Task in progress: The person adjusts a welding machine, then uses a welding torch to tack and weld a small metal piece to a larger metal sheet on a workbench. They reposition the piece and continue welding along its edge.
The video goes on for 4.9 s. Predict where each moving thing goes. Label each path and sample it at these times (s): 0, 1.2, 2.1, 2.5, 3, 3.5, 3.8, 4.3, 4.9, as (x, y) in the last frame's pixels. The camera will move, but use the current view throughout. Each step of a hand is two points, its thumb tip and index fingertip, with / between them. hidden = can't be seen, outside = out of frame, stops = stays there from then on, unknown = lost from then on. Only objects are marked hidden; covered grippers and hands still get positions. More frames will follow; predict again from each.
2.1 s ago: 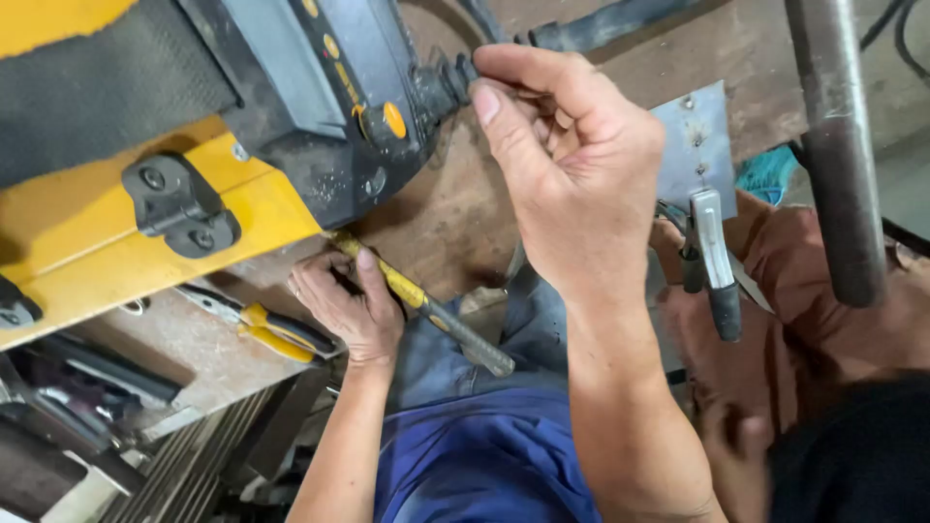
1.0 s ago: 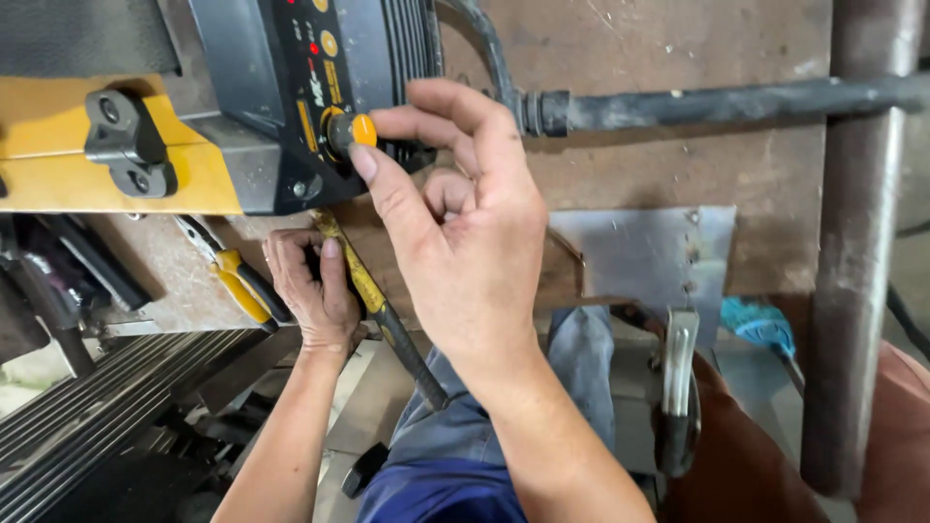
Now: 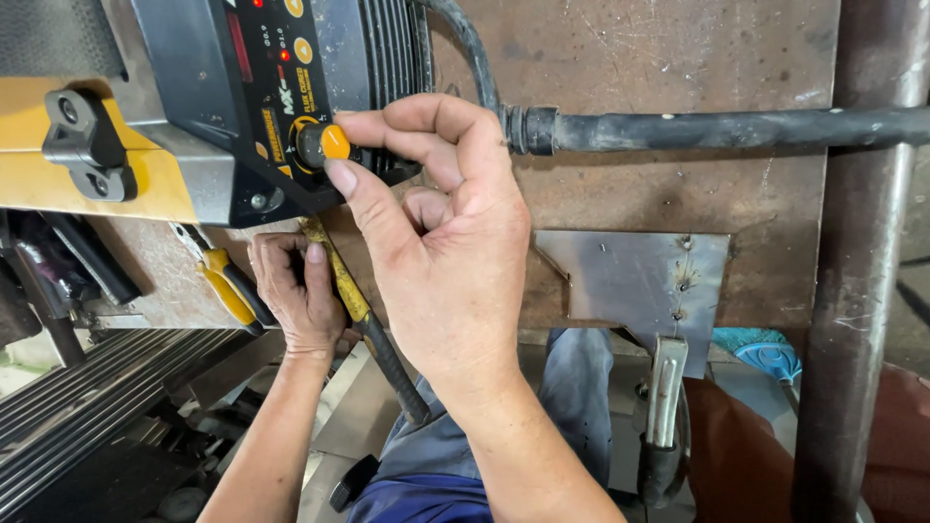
right hand: (345, 163)/(395, 117) (335, 178)/(384, 134) (331, 180)/(383, 134) (340, 179)/(379, 131) (327, 174)/(366, 129) (339, 172)/(378, 127) (332, 170)/(375, 126) (325, 164)/(374, 129) (333, 159)/(376, 127)

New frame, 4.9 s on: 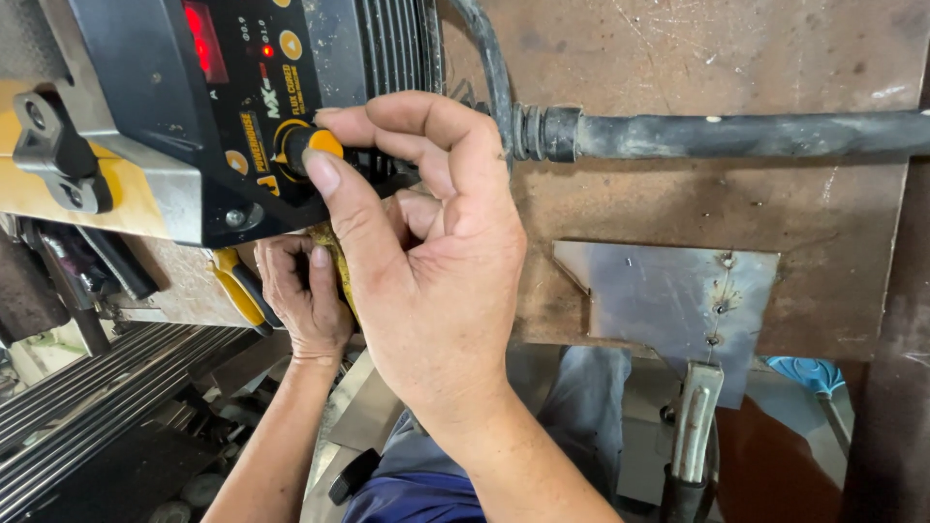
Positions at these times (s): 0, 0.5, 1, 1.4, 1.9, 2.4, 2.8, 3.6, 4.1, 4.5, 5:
orange-capped welder control knob: (315, 145) (320, 142) (296, 146) hidden hidden hidden hidden hidden hidden hidden hidden
left hand: (322, 247)/(313, 250) (324, 245)/(315, 250) (329, 242)/(313, 245) (306, 276)/(299, 273) (202, 312)/(199, 303) (205, 313)/(195, 302) (232, 331)/(209, 308) (316, 313)/(317, 258) (314, 315)/(319, 259) (308, 311)/(314, 264) (306, 316)/(312, 277)
right hand: (328, 163)/(377, 126) (334, 162)/(385, 123) (384, 268)/(438, 218) (340, 436)/(356, 430) (307, 480)/(322, 474) (308, 489)/(320, 490) (369, 440)/(374, 459) (375, 394)/(403, 405) (365, 399)/(394, 414) (345, 394)/(373, 410) (319, 421)/(339, 438)

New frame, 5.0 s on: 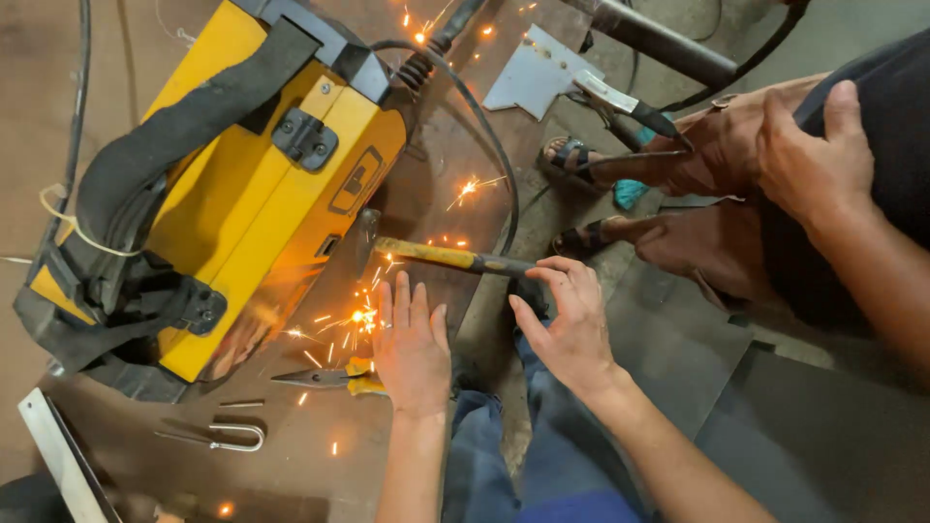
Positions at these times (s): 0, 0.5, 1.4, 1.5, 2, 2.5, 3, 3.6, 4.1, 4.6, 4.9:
black welding torch: hidden hidden hidden hidden hidden hidden hidden hidden (687, 114) (656, 122) (643, 118)
left hand: (441, 310)/(419, 286) (505, 358)/(492, 383) (518, 352)/(505, 357) (523, 340)/(510, 346) (550, 318)/(537, 320) (550, 314)/(538, 316) (532, 313)/(521, 316) (626, 220)/(610, 217) (683, 122)/(649, 128) (663, 116)/(629, 129) (642, 83)/(626, 105)
right hand: (517, 301)/(534, 275) (519, 321)/(527, 303) (613, 260)/(618, 283) (657, 248)/(670, 286) (635, 157)/(664, 186) (689, 42)/(694, 21) (691, 83)/(697, 71) unknown

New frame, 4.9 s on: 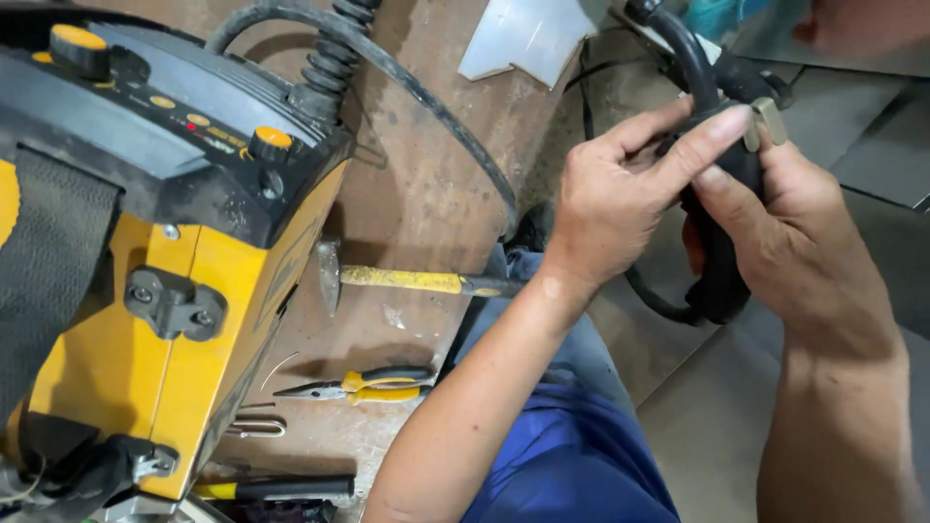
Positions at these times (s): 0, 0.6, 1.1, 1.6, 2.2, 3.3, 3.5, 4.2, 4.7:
black welding torch: (722, 160) (710, 150) (625, 356) outside (454, 507) (501, 486) (503, 481) (497, 497) (815, 233)
yellow-handled needle-nose pliers: (353, 386) (353, 386) (353, 386) (369, 395) (399, 413) (419, 422) (424, 421) (345, 372) (345, 372)
left hand: (734, 122)/(700, 102) (717, 132)/(702, 108) (637, 447)/(578, 328) (473, 513)/(437, 494) (463, 499)/(447, 482) (512, 475)/(497, 463) (514, 471)/(501, 461) (498, 514)/(509, 481) (818, 302)/(752, 249)
right hand: (707, 172)/(694, 161) (695, 173)/(691, 166) (604, 385)/(609, 324) (401, 445)/(362, 414) (430, 464)/(433, 455) (461, 469)/(438, 441) (465, 479)/(417, 425) (514, 493)/(456, 464) (831, 281)/(807, 239)

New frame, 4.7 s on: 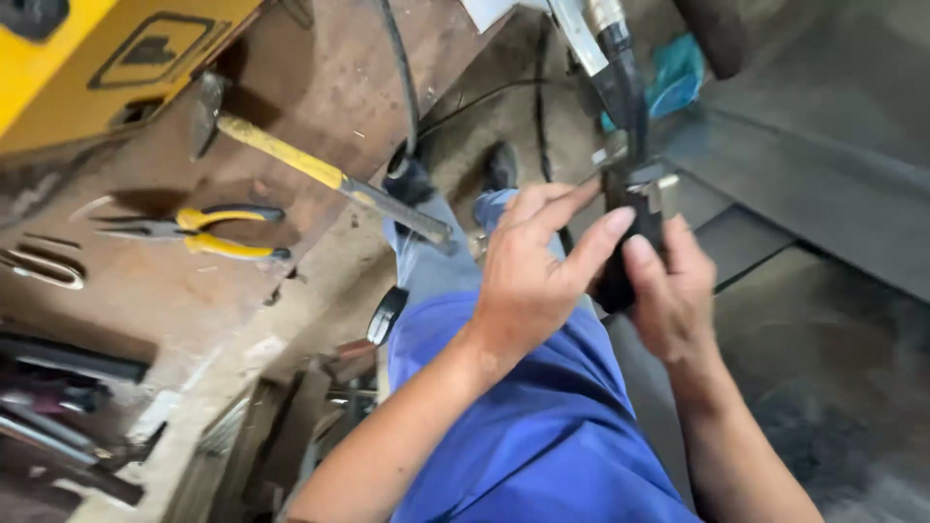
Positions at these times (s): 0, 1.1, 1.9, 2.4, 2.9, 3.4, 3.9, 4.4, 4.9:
black welding torch: (634, 196) (601, 112) (598, 116) (597, 117) (597, 126) (594, 150) (766, 39) outside outside
left hand: (617, 229)/(590, 186) (602, 104)/(590, 91) (595, 110)/(593, 99) (586, 127)/(583, 96) (592, 131)/(586, 109) (592, 153)/(583, 116) (711, 183)/(678, 167) (844, 39)/(776, 63) outside
right hand: (634, 247)/(631, 218) (635, 138)/(577, 190) (619, 153)/(578, 190) (621, 149)/(567, 190) (621, 153)/(566, 185) (616, 180)/(569, 195) (809, 26)/(745, 47) outside outside

